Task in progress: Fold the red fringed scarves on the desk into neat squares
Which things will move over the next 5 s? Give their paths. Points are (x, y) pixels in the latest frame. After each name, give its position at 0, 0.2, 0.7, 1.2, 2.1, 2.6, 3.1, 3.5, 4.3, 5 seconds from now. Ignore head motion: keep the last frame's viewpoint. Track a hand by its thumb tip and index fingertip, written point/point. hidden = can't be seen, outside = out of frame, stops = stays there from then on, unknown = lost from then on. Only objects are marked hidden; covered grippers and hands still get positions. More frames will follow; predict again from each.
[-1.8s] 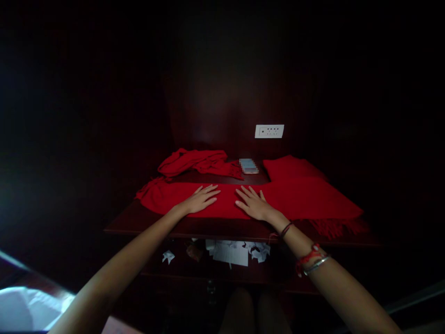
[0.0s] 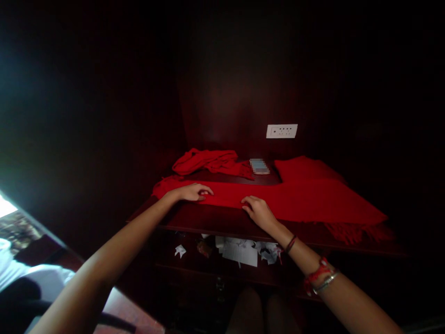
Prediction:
left hand: (204, 198)/(213, 196) (207, 199)/(211, 196) (205, 200)/(207, 201) (199, 204)/(202, 201) (202, 198)/(208, 200) (209, 194)/(215, 186) (213, 186)/(218, 179) (218, 193)/(223, 186) (233, 195)/(238, 185) (208, 180)/(211, 174)
right hand: (244, 206)/(240, 204) (244, 206)/(241, 207) (217, 210)/(217, 200) (218, 203)/(218, 206) (214, 207)/(214, 210) (215, 215)/(213, 216) (216, 216)/(212, 217) (215, 216)/(208, 217) (214, 215)/(211, 218) (215, 214)/(212, 217)

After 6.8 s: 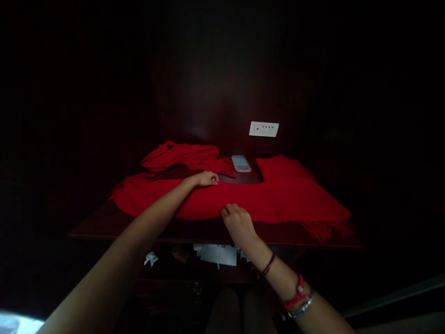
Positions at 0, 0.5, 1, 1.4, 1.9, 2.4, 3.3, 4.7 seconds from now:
long red fringed scarf: (249, 200) (250, 200) (256, 179) (288, 196) (285, 200) (283, 199) (283, 193) (285, 193)
left hand: (215, 185)/(217, 184) (213, 182)/(213, 182) (262, 148)/(264, 145) (311, 168)/(311, 166) (304, 176)/(303, 169) (259, 213)/(268, 203) (276, 210)/(286, 207) (276, 211)/(283, 212)
right hand: (226, 217)/(225, 217) (221, 214)/(216, 213) (293, 182)/(288, 172) (348, 207)/(333, 198) (347, 214)/(335, 208) (345, 214)/(334, 207) (336, 214)/(329, 209) (343, 213)/(334, 211)

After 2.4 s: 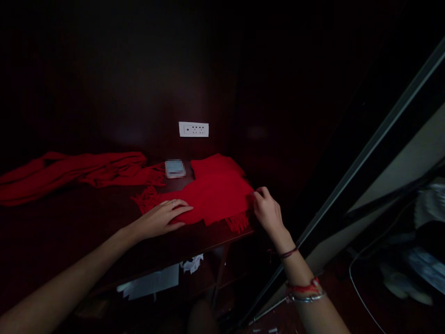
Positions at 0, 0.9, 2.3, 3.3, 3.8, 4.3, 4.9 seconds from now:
long red fringed scarf: (209, 200) (209, 194) (210, 194) (204, 202) (197, 202) (196, 201) (195, 199)
left hand: (184, 223)/(195, 208) (202, 214)/(212, 207) (202, 215)/(210, 214) (170, 206)/(173, 190) (158, 196)/(160, 191) (149, 191)/(152, 183) (161, 219)/(167, 216)
right hand: (257, 201)/(250, 197) (251, 202)/(247, 199) (255, 201)/(251, 200) (224, 204)/(219, 200) (203, 212)/(201, 199) (204, 211)/(203, 196) (194, 227)/(192, 215)

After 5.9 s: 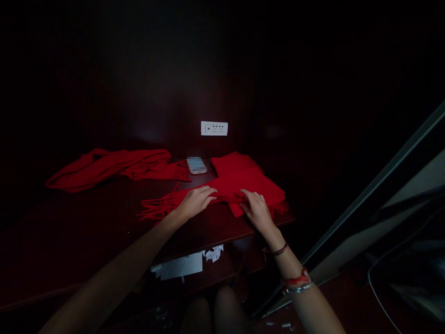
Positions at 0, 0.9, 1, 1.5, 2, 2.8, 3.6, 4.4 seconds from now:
long red fringed scarf: (228, 186) (227, 188) (227, 188) (228, 191) (228, 193) (226, 193) (224, 198) (227, 192)
left hand: (214, 198)/(217, 194) (218, 204)/(217, 203) (219, 204)/(216, 204) (217, 209)/(214, 209) (198, 210)/(202, 212) (183, 206)/(192, 203) (192, 196)/(195, 194) (187, 179)/(187, 178)
right hand: (243, 203)/(240, 191) (250, 199)/(246, 202) (251, 200)/(247, 202) (239, 205)/(237, 205) (255, 209)/(247, 205) (264, 201)/(259, 199) (264, 207)/(259, 205) (263, 205)/(257, 203)

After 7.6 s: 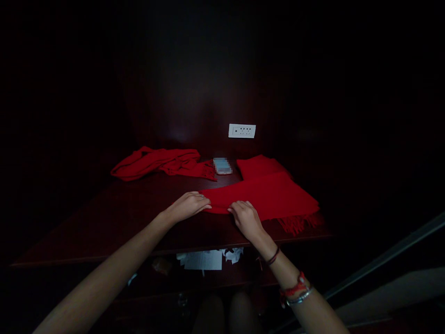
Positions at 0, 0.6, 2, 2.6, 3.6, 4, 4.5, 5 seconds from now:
left hand: (212, 208)/(207, 207) (216, 214)/(215, 216) (212, 206)/(211, 207) (208, 201)/(207, 207) (206, 189)/(206, 182) (200, 187)/(194, 181) (201, 197)/(206, 184) (176, 192)/(186, 182)
right hand: (231, 209)/(231, 213) (228, 212)/(225, 211) (219, 211)/(219, 207) (217, 210)/(214, 209) (211, 217)/(208, 215) (208, 223)/(205, 220) (206, 227)/(205, 225) (209, 226)/(207, 226)

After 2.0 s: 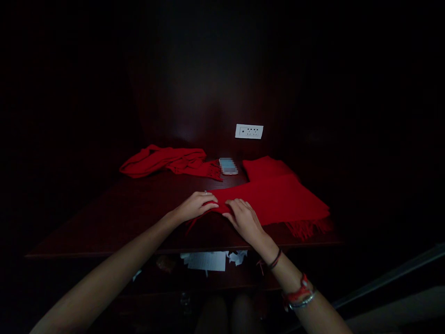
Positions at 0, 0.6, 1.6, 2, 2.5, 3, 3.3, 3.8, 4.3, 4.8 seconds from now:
left hand: (219, 206)/(217, 207) (214, 201)/(212, 207) (212, 189)/(212, 182) (206, 187)/(199, 181) (206, 197)/(212, 184) (182, 191)/(192, 181) (188, 204)/(192, 204) (192, 206)/(202, 198) (204, 196)/(210, 190) (207, 204)/(215, 197)
right hand: (225, 212)/(225, 207) (223, 210)/(220, 209) (217, 217)/(214, 216) (214, 223)/(211, 220) (212, 227)/(211, 225) (215, 226)/(213, 227) (215, 225)/(214, 225) (215, 227)/(214, 227) (217, 225)/(215, 214) (230, 238)/(226, 219)

